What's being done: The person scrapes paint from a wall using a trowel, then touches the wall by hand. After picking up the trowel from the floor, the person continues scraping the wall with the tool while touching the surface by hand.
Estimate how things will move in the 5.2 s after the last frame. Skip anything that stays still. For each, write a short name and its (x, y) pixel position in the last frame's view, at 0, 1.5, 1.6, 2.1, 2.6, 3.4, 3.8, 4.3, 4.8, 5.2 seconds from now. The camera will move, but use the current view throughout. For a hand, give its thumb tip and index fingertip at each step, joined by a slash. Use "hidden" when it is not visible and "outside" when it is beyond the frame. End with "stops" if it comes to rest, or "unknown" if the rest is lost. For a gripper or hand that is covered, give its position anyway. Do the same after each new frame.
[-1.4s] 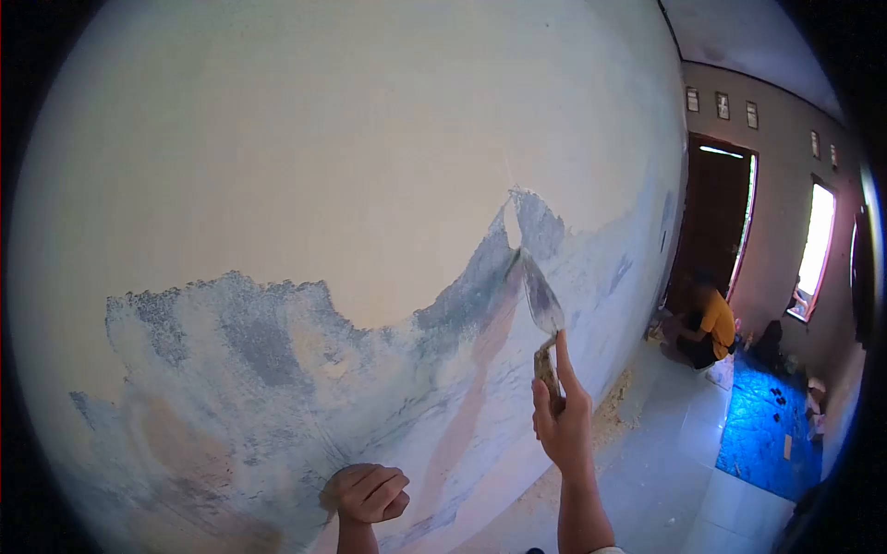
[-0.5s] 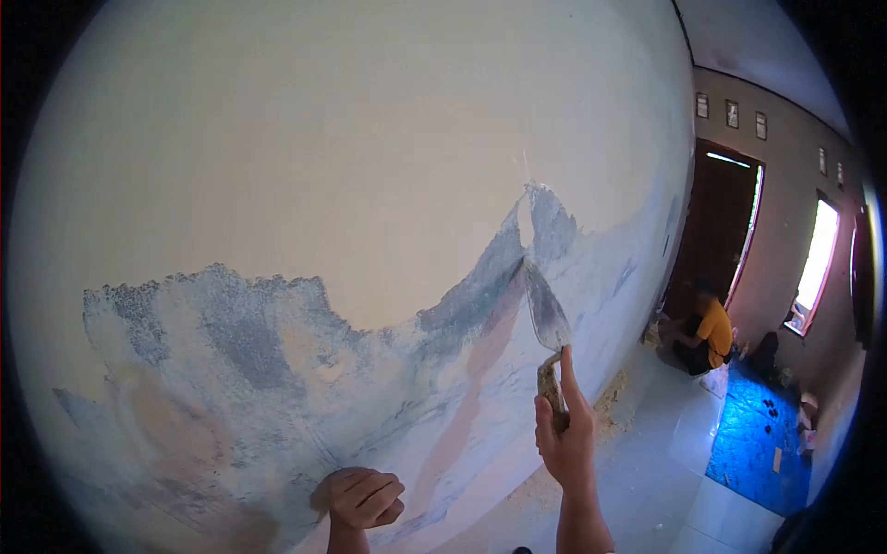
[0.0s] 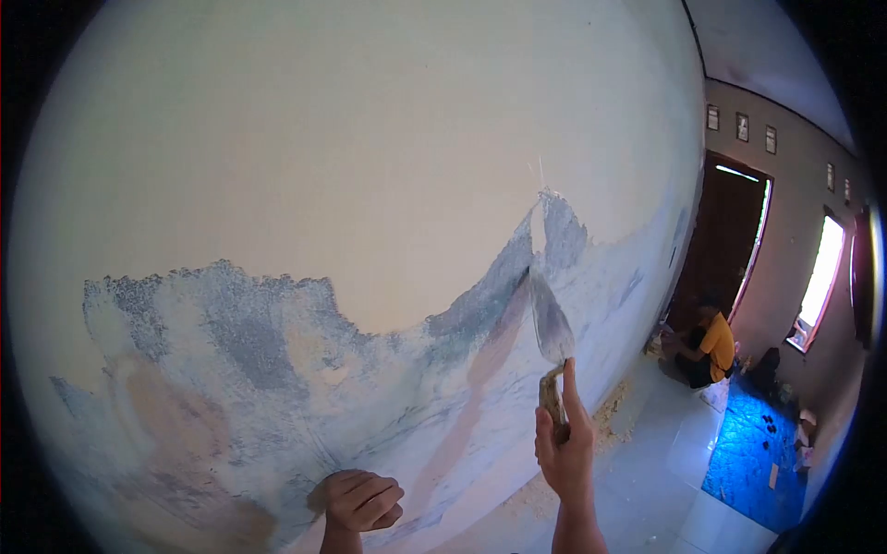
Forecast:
pointed metal trowel: (556, 348) (561, 334) (558, 347) (562, 342) (571, 318) (571, 324) (536, 442) (557, 474) (590, 498) (564, 539)
left hand: (392, 489)/(396, 491) (388, 491)/(400, 489) (387, 490)/(398, 490) (389, 491)/(396, 493) (397, 491)/(401, 493) (391, 486)/(401, 485) (412, 517)/(413, 510) (537, 511)/(519, 479) (597, 514)/(570, 487) outside/(505, 545)
right hand: (542, 413)/(565, 365) (550, 402)/(576, 349) (543, 410)/(570, 359) (546, 402)/(572, 353) (556, 386)/(580, 336) (552, 394)/(587, 339) (528, 486)/(548, 449) (568, 509)/(574, 471) (609, 515)/(602, 489) (600, 542)/(588, 531)

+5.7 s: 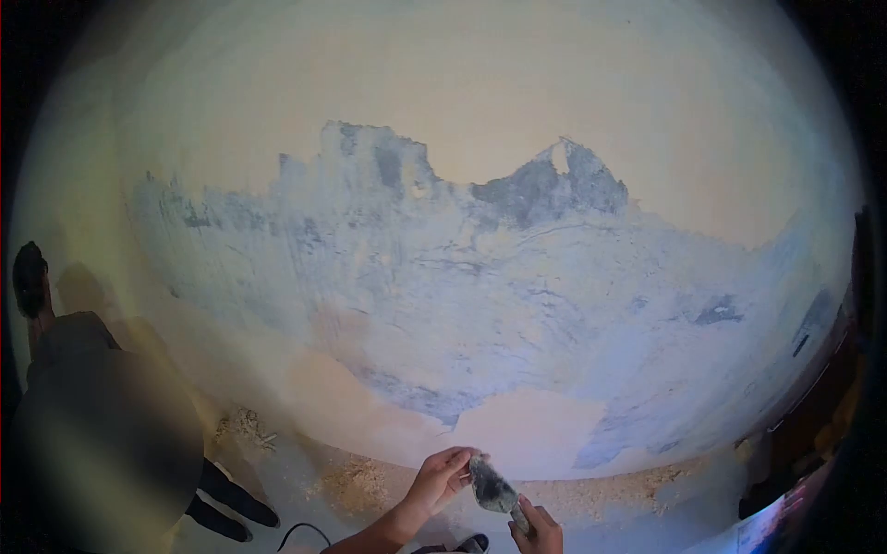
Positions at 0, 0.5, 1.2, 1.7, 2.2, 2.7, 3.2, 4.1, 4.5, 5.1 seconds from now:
pointed metal trowel: (500, 499) (361, 531) (404, 414) (574, 248) (564, 232) (560, 231) (558, 244) (576, 211) (571, 231) (422, 372)
left hand: (460, 454)/(475, 451) (310, 493)/(318, 491) (340, 398)/(343, 392) (353, 366)/(353, 356) (355, 341)/(360, 334) (360, 341)/(369, 334) (380, 338)/(384, 340) (387, 341)/(390, 344) (388, 341)/(390, 343) (364, 342)/(382, 342)
right hand: (513, 524)/(518, 499) (399, 553)/(397, 522) (434, 441)/(428, 410) (557, 294)/(578, 268) (540, 273)/(557, 258) (533, 272)/(556, 261) (533, 277)/(554, 266) (552, 256)/(571, 242) (547, 268)/(568, 256) (428, 396)/(440, 382)

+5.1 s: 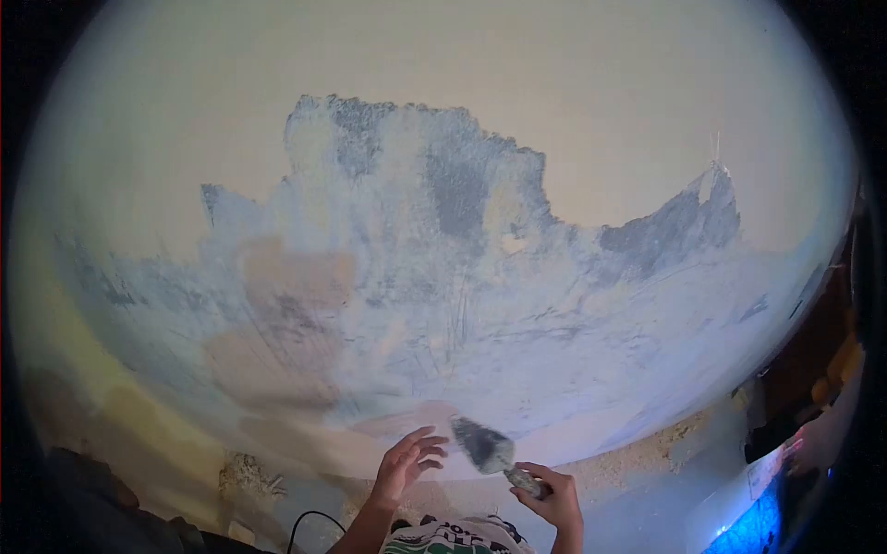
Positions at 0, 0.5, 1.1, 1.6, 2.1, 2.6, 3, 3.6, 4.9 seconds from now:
pointed metal trowel: (498, 457) (461, 470) (680, 366) (702, 298) (712, 289) (722, 280) (715, 286) (709, 291) (695, 296)
left hand: (415, 445)/(432, 430) (396, 444)/(414, 437) (393, 444)/(411, 434) (425, 450)/(439, 436) (443, 447)/(457, 437) (444, 444)/(462, 438) (408, 452)/(424, 447) (380, 450)/(398, 450) (350, 457)/(366, 451)
right hand: (516, 486)/(524, 464) (493, 488)/(498, 464) (641, 429)/(665, 398) (676, 369)/(707, 334) (686, 365)/(715, 326) (692, 354)/(723, 315) (674, 367)/(703, 325) (671, 364)/(701, 324) (662, 361)/(690, 321)

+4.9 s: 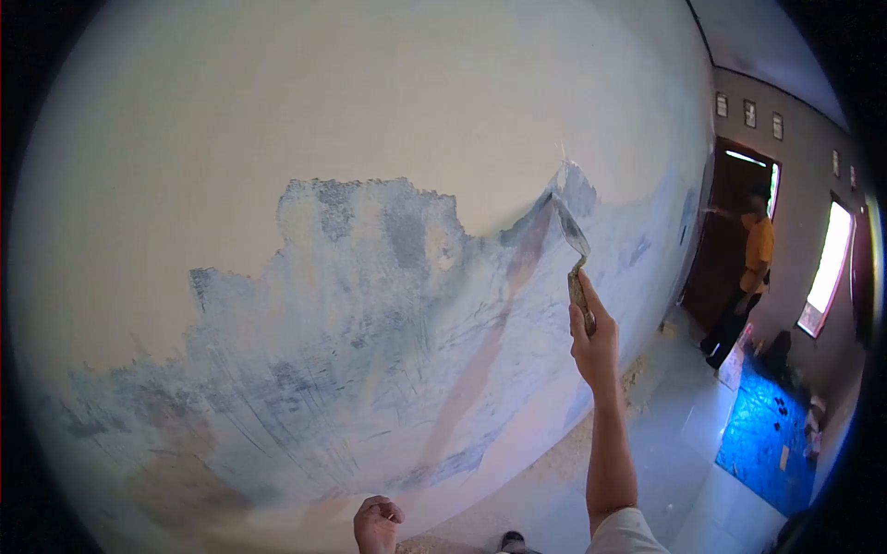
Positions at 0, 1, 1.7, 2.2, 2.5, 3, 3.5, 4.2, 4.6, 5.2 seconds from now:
pointed metal trowel: (578, 249) (592, 237) (588, 242) (595, 222) (591, 231) (588, 249) (591, 238) (597, 229) (596, 231) (597, 239)
left hand: (374, 505)/(384, 494) (448, 153)/(486, 129) (446, 155)/(485, 129) (446, 152)/(480, 126) (444, 155)/(475, 126) stops
right hand: (576, 299)/(582, 266) (585, 302)/(597, 261) (583, 301)/(595, 261) (586, 288)/(599, 246) (581, 295)/(593, 254) (580, 306)/(593, 268) (585, 302)/(591, 264) (593, 288)/(598, 252) (593, 291)/(596, 255) (596, 294)/(602, 258)

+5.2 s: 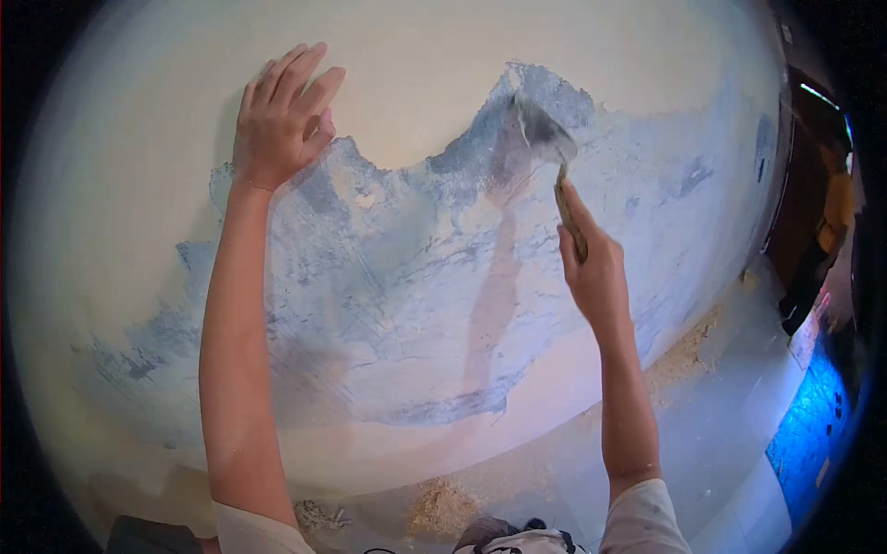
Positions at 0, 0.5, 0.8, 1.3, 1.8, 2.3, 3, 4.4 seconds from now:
pointed metal trowel: (559, 154) (553, 153) (553, 130) (549, 163) (550, 140) (546, 158) (540, 153) (547, 135)
right hand: (564, 228)/(567, 179) (556, 234)/(560, 184) (559, 220)/(561, 170) (553, 234)/(558, 183) (554, 223)/(556, 174) (549, 230)/(553, 180) (540, 226)/(547, 177) (546, 221)/(552, 170)

